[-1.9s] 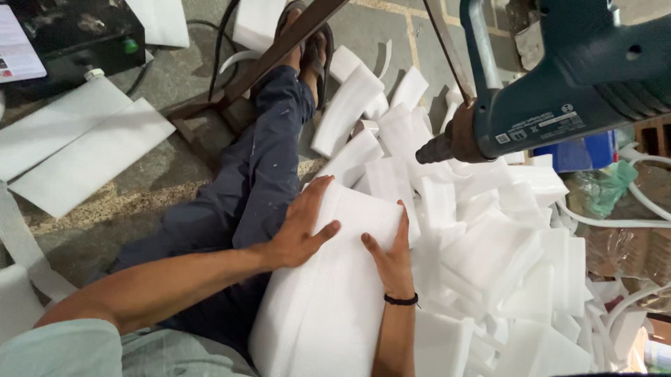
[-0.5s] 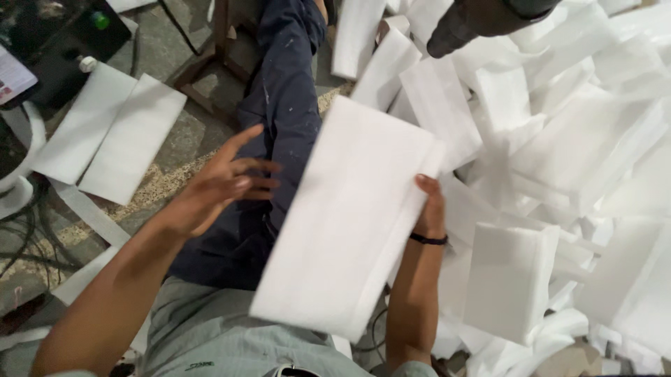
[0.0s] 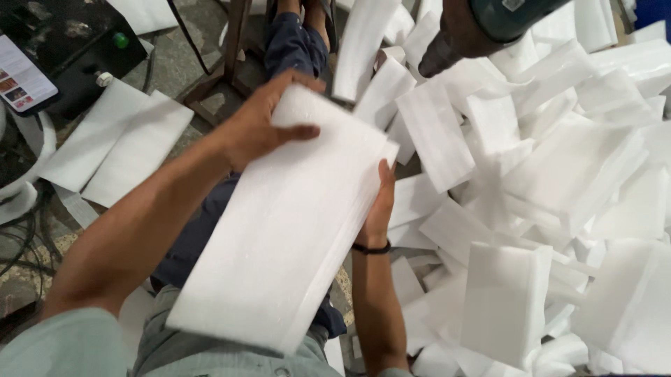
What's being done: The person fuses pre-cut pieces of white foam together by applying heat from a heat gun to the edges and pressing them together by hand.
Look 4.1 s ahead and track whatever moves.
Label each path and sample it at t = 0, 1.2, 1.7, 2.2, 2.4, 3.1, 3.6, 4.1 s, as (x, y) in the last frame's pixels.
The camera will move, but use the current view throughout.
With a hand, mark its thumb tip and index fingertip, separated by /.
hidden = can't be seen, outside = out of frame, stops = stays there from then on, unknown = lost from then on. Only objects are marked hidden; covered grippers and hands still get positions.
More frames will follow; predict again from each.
fused white foam channel: (283, 220) (309, 219) (332, 168) (292, 214) (292, 221) (294, 198) (299, 192) (306, 191)
left hand: (318, 138)/(319, 89) (342, 135)/(332, 96) (358, 59)/(346, 24) (338, 124)/(334, 77) (316, 138)/(305, 97) (282, 166)/(279, 150) (282, 169)/(288, 162) (288, 162)/(289, 158)
right hand: (379, 166)/(375, 143) (423, 137)/(409, 105) (464, 51)/(446, 23) (392, 123)/(382, 106) (379, 133)/(372, 116) (333, 212)/(344, 172) (338, 204)/(345, 170) (351, 185)/(349, 163)

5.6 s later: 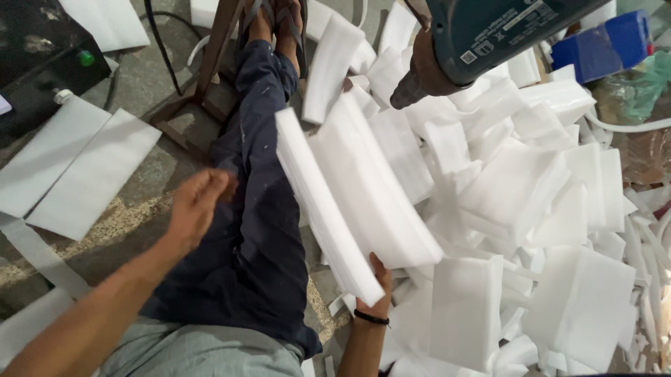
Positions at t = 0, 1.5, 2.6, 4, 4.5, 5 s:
fused white foam channel: (351, 199) (367, 274) hidden hidden hidden hidden
white foam strip: (359, 151) (359, 151) (359, 151) (358, 146) (366, 136) (362, 204)
left hand: (223, 175)/(234, 177) (228, 209)/(231, 198) (260, 211)/(261, 203) (271, 216)/(272, 209) (268, 215)/(269, 208) (237, 237)/(236, 225)
right hand: (372, 258)/(374, 243) (409, 313)/(405, 307) (347, 174)/(361, 155) (335, 163)/(361, 160) (353, 158)/(372, 161) (385, 263)/(345, 238)

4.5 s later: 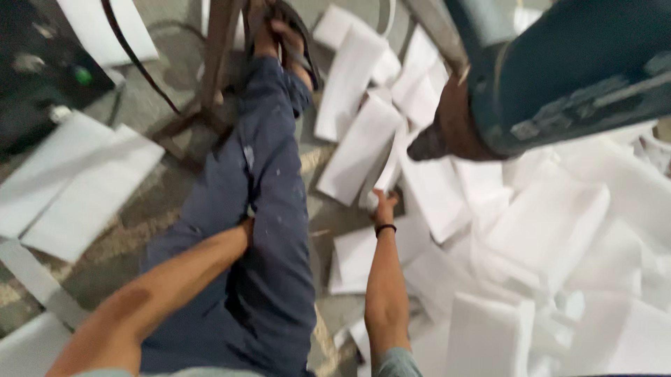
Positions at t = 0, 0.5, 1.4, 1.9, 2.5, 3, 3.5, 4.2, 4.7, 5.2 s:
white foam strip: (389, 168) (380, 264) (294, 303) (305, 366) (251, 234) (240, 262) (244, 276) (269, 309) (266, 339) (265, 346)
white foam slab: (435, 194) (435, 194) (435, 194) (435, 194) (435, 194) (399, 247) (384, 243) (331, 340) (326, 320) (330, 330)
left hand: (277, 251)/(279, 241) (241, 286)/(242, 270) (220, 263)/(227, 268) (286, 267)/(319, 276) (226, 233)/(273, 227) (215, 235)/(272, 220) (228, 236)/(282, 228) (284, 272)/(264, 218) (298, 301)/(272, 235) (319, 283)/(310, 214)
right hand: (373, 190)/(393, 192) (399, 331)/(357, 296) (397, 351)/(373, 333) (345, 299)/(298, 296) (342, 278)/(310, 268) (369, 245)/(385, 250) (382, 247)/(400, 257) (340, 322)/(366, 280) (347, 262)/(376, 224) (369, 270)/(395, 242)

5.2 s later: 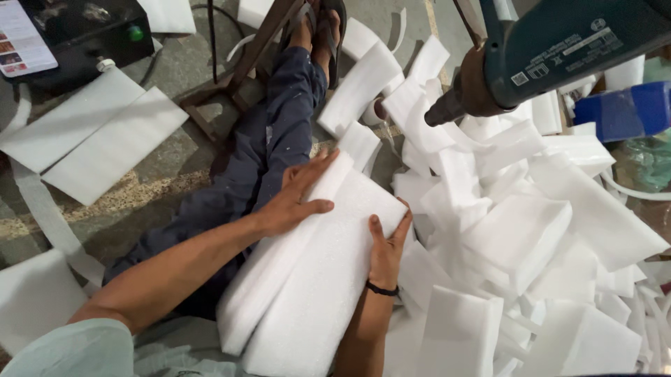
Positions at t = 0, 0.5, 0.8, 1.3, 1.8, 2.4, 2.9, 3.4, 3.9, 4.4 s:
white foam strip: (281, 251) (281, 258) (275, 266) (355, 229) (309, 259) (365, 189) (318, 140) (353, 260) (359, 269) (355, 264)
white foam slab: (327, 274) (334, 272) (354, 265) (390, 251) (368, 268) (370, 234) (305, 167) (315, 246) (320, 249) (315, 238)
left hand: (334, 207)/(334, 153) (338, 212)/(339, 160) (343, 206)/(341, 152) (400, 132)/(405, 109) (380, 193)/(381, 146) (312, 205)/(312, 151) (230, 130)/(211, 96) (334, 154)/(339, 123) (334, 178)/(322, 145) (335, 177)/(325, 141)

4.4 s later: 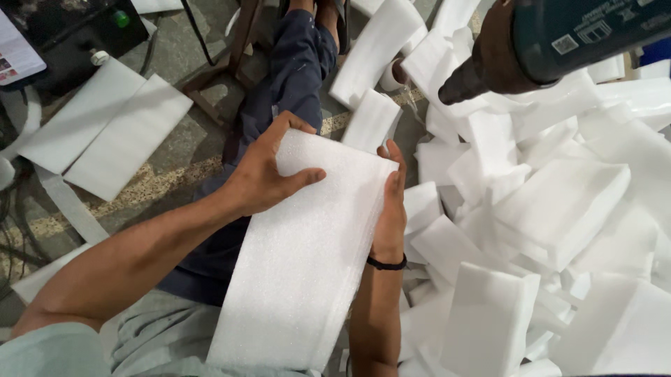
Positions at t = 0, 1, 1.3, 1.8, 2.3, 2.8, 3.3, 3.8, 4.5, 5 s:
white foam strip: (354, 267) (373, 214) (371, 219) (355, 209) (331, 212) (313, 214) (299, 216) (298, 223) (303, 199) (269, 177)
white foam slab: (297, 254) (320, 202) (315, 206) (309, 196) (342, 187) (320, 166) (302, 270) (302, 266) (300, 250) (314, 206)
white foam strip: (421, 207) (421, 207) (421, 207) (421, 207) (421, 207) (421, 207) (421, 207) (421, 207) (428, 216) (457, 218)
left hand: (323, 174)/(308, 135) (368, 120)/(363, 72) (338, 125)/(322, 83) (297, 208)/(273, 156) (300, 220)/(285, 162) (275, 215)/(280, 154) (303, 312)/(329, 274) (288, 269)/(315, 236) (251, 225)/(247, 202) (264, 223)/(260, 185)
right hand: (394, 172)/(390, 144) (438, 129)/(429, 101) (413, 145)/(405, 115) (345, 231)/(348, 198) (372, 224)/(353, 208) (366, 244)/(384, 252) (351, 245)/(373, 256) (352, 247)/(378, 260) (358, 240)/(372, 244) (431, 293)/(444, 263)

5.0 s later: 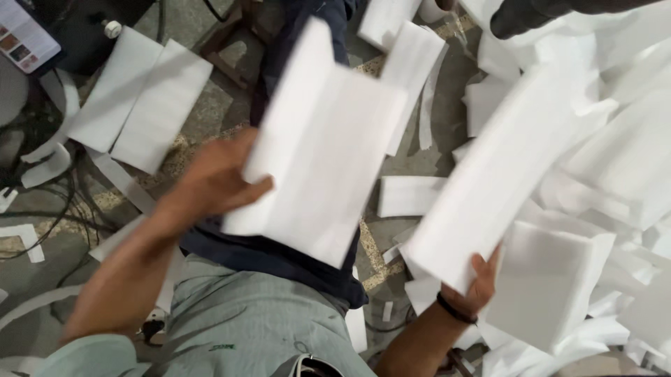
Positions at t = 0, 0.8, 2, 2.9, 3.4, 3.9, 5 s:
white foam strip: (283, 131) (292, 190) (306, 196) (307, 187) (309, 184) stops
white foam slab: (333, 162) (333, 196) (326, 201) (326, 191) (329, 190) stops
white foam strip: (493, 178) (341, 215) (344, 175) (350, 157) (351, 155) stops
left hand: (279, 182)/(275, 140) (320, 186)/(299, 119) (120, 100)/(54, 78) outside outside (4, 59)/outside outside
right hand: (468, 258)/(488, 226) (377, 217)/(387, 206) (357, 177)/(393, 150) (360, 165)/(386, 146) stops

